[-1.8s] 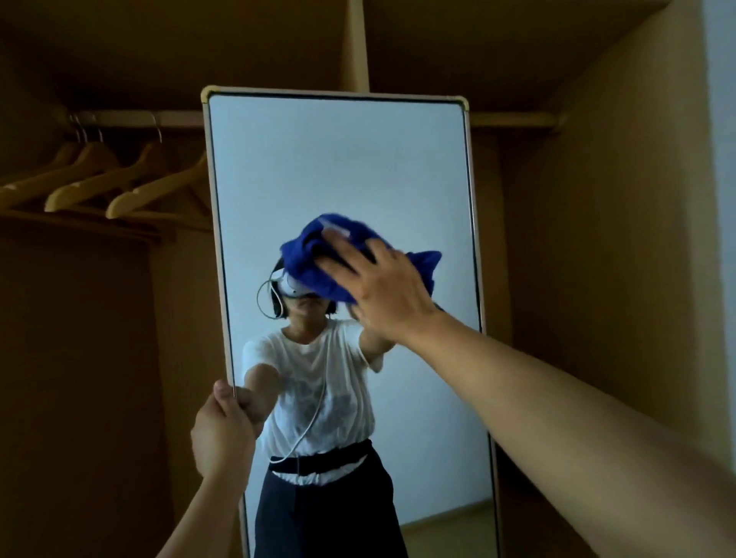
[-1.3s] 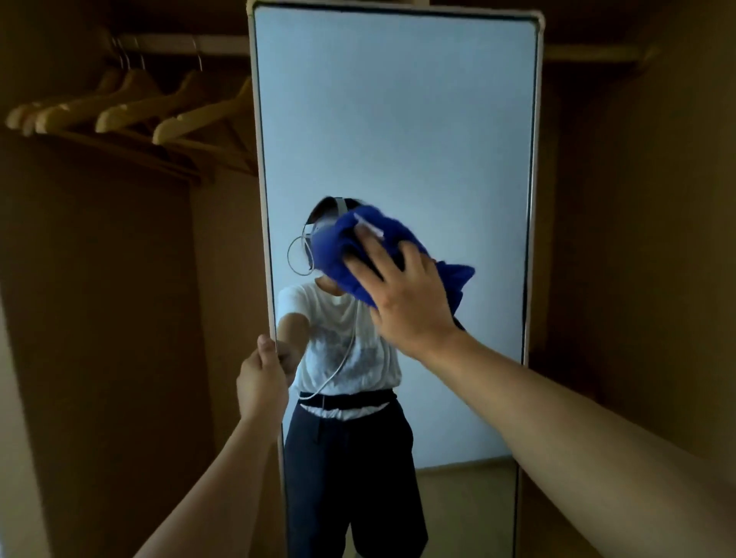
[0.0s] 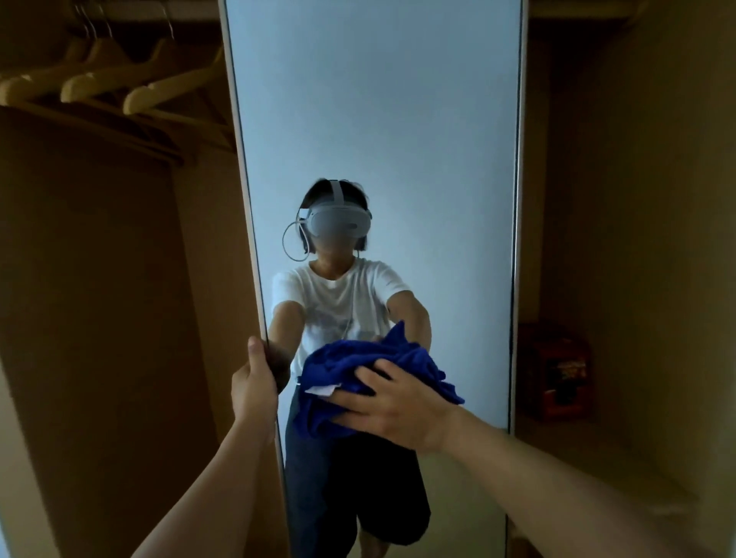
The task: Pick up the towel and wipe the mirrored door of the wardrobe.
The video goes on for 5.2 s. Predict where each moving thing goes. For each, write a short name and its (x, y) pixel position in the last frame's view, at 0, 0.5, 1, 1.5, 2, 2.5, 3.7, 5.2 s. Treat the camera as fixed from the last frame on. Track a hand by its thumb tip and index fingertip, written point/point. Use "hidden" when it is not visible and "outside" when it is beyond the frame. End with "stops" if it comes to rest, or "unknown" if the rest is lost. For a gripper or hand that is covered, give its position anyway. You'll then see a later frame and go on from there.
blue towel: (368, 377) (457, 229) (436, 359) (368, 348) (337, 415) (334, 511) outside outside
left hand: (251, 338)/(269, 355) (255, 338)/(281, 357) (259, 369)/(286, 383) (262, 420)/(287, 432) (269, 469)/(295, 486) (288, 506)/(303, 508) outside (286, 554)/outside
right hand: (362, 408)/(330, 405) (453, 265)/(438, 218) (432, 403)/(417, 358) (367, 380)/(340, 349) (345, 438)/(315, 407) (333, 528)/(308, 512) outside outside

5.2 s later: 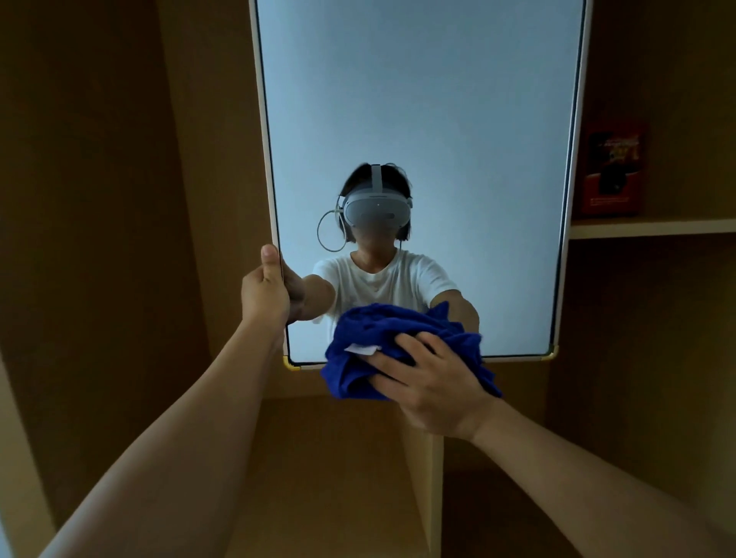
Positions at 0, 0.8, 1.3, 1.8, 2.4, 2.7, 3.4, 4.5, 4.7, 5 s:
blue towel: (397, 351) (528, 224) (503, 277) (537, 97) (460, 126) (492, 79) (321, 247) (337, 341) (337, 348) (325, 346)
left hand: (264, 240)/(289, 269) (262, 244)/(282, 264) (260, 246)/(280, 265) (259, 244)/(288, 270) (268, 249)/(290, 277) stops
right hand: (391, 385)/(368, 372) (504, 265)/(520, 207) (483, 319)/(497, 263) (496, 102)/(540, 31) (441, 175)/(445, 108) (456, 93)/(485, 10) (304, 302)/(295, 233) (322, 411)/(300, 350) (345, 412)/(311, 366) (334, 394)/(295, 365)

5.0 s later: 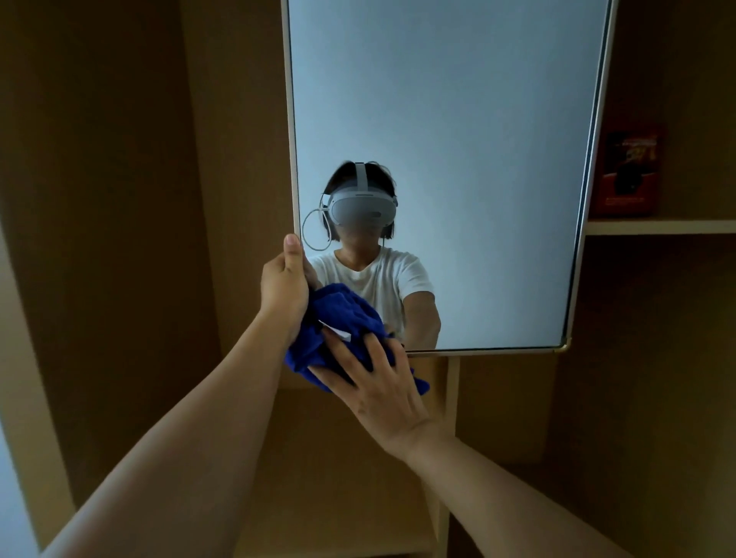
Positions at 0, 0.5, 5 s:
blue towel: (343, 334) (398, 353) hidden
right hand: (350, 380)/(314, 350) (386, 404)/(389, 351) unknown

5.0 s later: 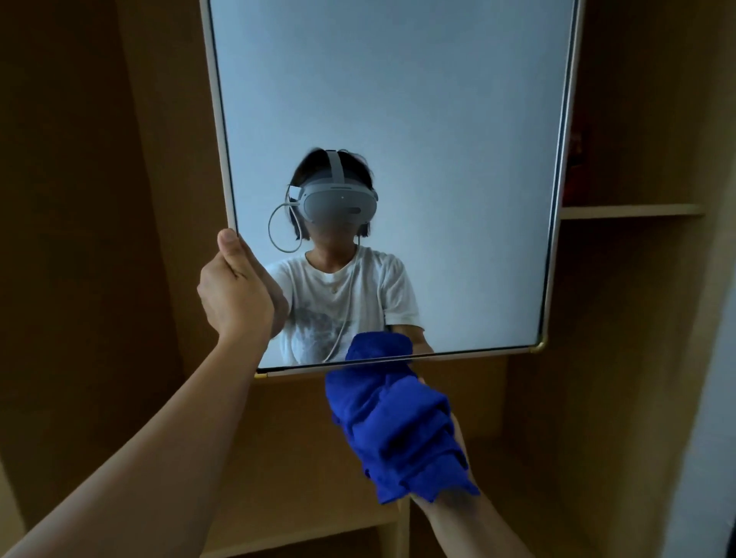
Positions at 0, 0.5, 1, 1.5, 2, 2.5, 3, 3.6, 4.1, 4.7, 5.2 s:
blue towel: hidden (421, 391) (546, 370) (552, 294) (551, 308) (577, 91) outside outside outside outside outside

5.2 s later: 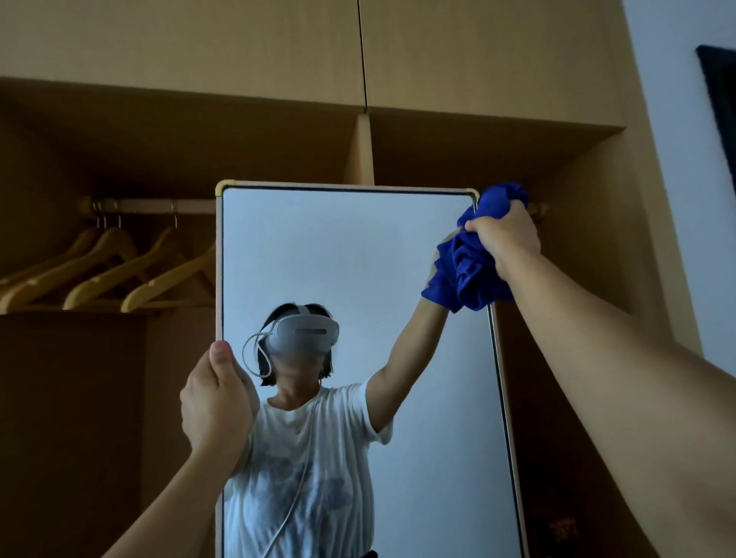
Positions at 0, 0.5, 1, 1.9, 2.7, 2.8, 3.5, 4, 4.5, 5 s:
blue towel: (485, 247) (409, 211) (348, 206) (244, 198) (235, 429) (227, 451) (232, 504) (232, 527) outside outside
left hand: (211, 343)/(236, 374) (210, 344)/(238, 377) (212, 346)/(238, 377) (213, 346)/(237, 379) (154, 467)/(216, 446) (132, 469)/(217, 442) (191, 474)/(170, 466) (179, 460)/(204, 454) (234, 524)/(221, 517) outside
right hand: (470, 220)/(493, 212) (376, 176)/(372, 162) (315, 185)/(313, 168) (225, 228)/(184, 206) (199, 486)/(181, 443) (188, 520)/(172, 456) (504, 431)/(521, 411) (519, 436)/(499, 438) (515, 430)/(495, 439) (518, 430)/(496, 437)

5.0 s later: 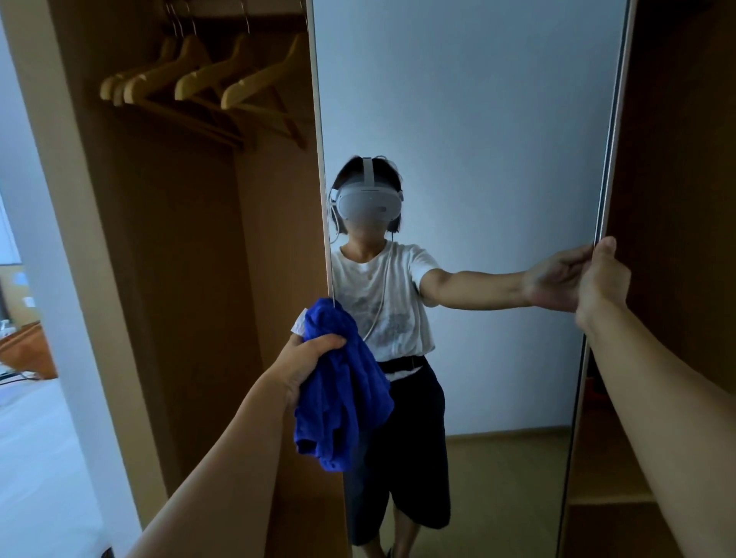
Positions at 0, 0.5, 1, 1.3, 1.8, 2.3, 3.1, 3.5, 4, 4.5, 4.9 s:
blue towel: (336, 385) (334, 440) (336, 476) (341, 521) outside outside outside outside outside outside outside
left hand: (347, 340)/(328, 334) (351, 402)/(333, 385) (353, 437)/(337, 418) (356, 481)/(342, 459) (359, 540)/(346, 518) outside outside outside outside outside outside
right hand: (610, 238)/(579, 251) (609, 239)/(583, 252) (618, 385)/(586, 389) (420, 308)/(436, 331) (438, 345)/(450, 363) (591, 427)/(566, 418) (593, 428)/(566, 415) (593, 429)/(564, 419) outside outside outside

